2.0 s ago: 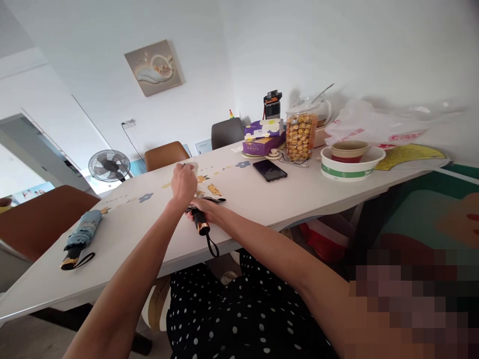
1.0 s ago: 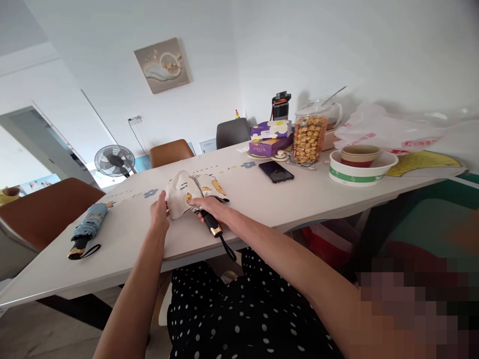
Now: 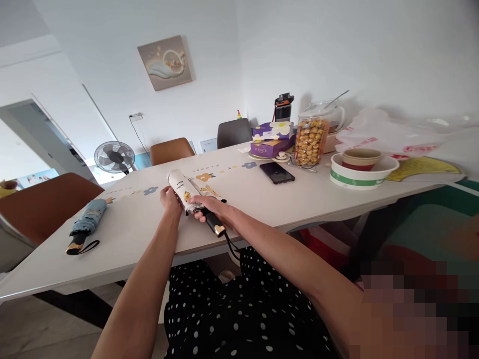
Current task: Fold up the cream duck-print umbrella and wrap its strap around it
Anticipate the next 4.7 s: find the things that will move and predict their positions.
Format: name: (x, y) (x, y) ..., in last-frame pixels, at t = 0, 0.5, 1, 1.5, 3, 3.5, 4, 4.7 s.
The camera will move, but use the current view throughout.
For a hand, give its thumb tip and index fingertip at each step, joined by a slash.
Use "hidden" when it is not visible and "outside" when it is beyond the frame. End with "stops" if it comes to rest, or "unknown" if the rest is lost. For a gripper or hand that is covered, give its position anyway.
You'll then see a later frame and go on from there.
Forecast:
cream duck-print umbrella: (191, 195) (190, 200) (193, 195) (198, 192) (196, 196) (197, 198) (201, 193) (195, 196)

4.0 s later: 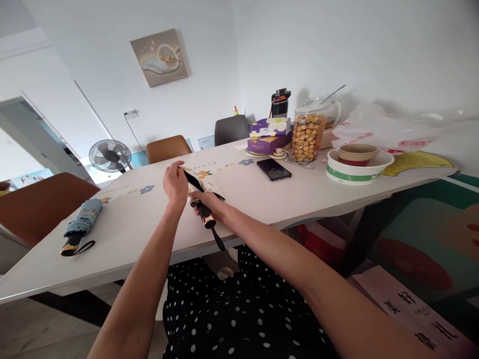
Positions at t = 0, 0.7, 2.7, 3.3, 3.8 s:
cream duck-print umbrella: (197, 191) (190, 195) (184, 199) (197, 192) (188, 193)
left hand: (177, 170)/(185, 163) (166, 207)/(165, 203) (156, 183)/(161, 188) (186, 175)/(189, 179) (181, 176)/(192, 176)
right hand: (189, 194)/(190, 199) (191, 185)/(192, 199) (180, 204)/(186, 206) (190, 198)/(194, 200) (182, 201)/(187, 204)

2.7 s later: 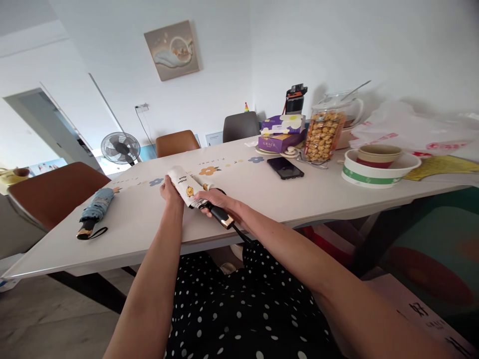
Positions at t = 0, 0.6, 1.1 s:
cream duck-print umbrella: (194, 192) (207, 186) (198, 187)
left hand: (167, 175)/(171, 181) (197, 169)/(200, 173) (193, 169)/(203, 170)
right hand: (191, 197)/(196, 199) (200, 192)/(204, 193) (193, 194)/(197, 197)

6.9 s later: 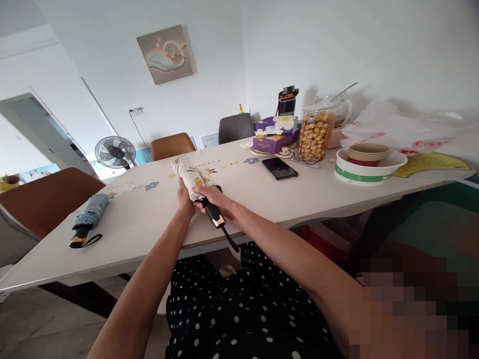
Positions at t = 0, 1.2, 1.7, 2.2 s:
cream duck-print umbrella: (195, 186) (205, 178) (193, 184) (191, 177)
left hand: (182, 177)/(192, 181) (201, 177)/(204, 184) (194, 181)/(199, 182) unknown
right hand: (191, 187)/(195, 194) (194, 191)/(199, 190) (188, 196)/(195, 198) (199, 176)/(195, 176)

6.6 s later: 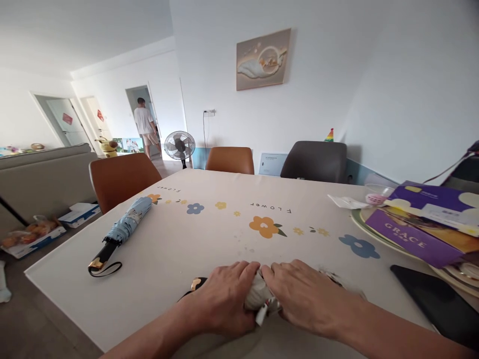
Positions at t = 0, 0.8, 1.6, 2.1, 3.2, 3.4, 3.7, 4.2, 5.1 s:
cream duck-print umbrella: (262, 295) (269, 283) (250, 281) (238, 253) (232, 246) (230, 245) (241, 255) (268, 279) (255, 282)
right hand: (283, 291)/(273, 288) (284, 276)/(271, 275) (266, 262)/(257, 264) (275, 262)/(262, 245) (283, 268)/(287, 287) (298, 272)/(300, 289) (294, 268)/(294, 291) (273, 277)/(285, 312) (270, 271)/(261, 286)

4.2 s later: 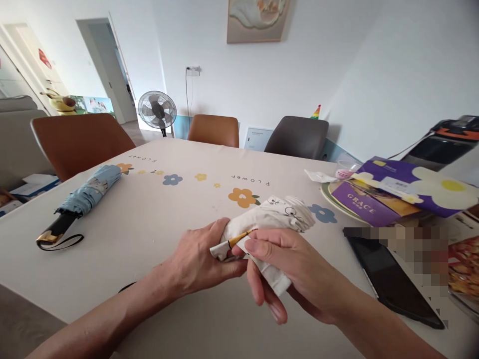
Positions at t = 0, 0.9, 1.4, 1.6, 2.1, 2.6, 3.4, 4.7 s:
cream duck-print umbrella: (239, 242) (227, 245) (236, 253) (234, 251) (239, 255) (239, 260) (244, 257) (236, 253)
left hand: (243, 259)/(235, 244) (232, 255)/(224, 240) (235, 266)/(233, 223) (238, 263)/(232, 221) (236, 266)/(232, 256) (242, 276)/(234, 257) (230, 258)/(242, 250) (248, 259)/(246, 257)
right hand: (244, 240)/(251, 271) (241, 234)/(231, 249) (245, 267)/(241, 241) (251, 259)/(248, 267) (262, 258)/(257, 270) (247, 247)/(245, 255) (240, 259)/(248, 264) (259, 240)/(251, 239)

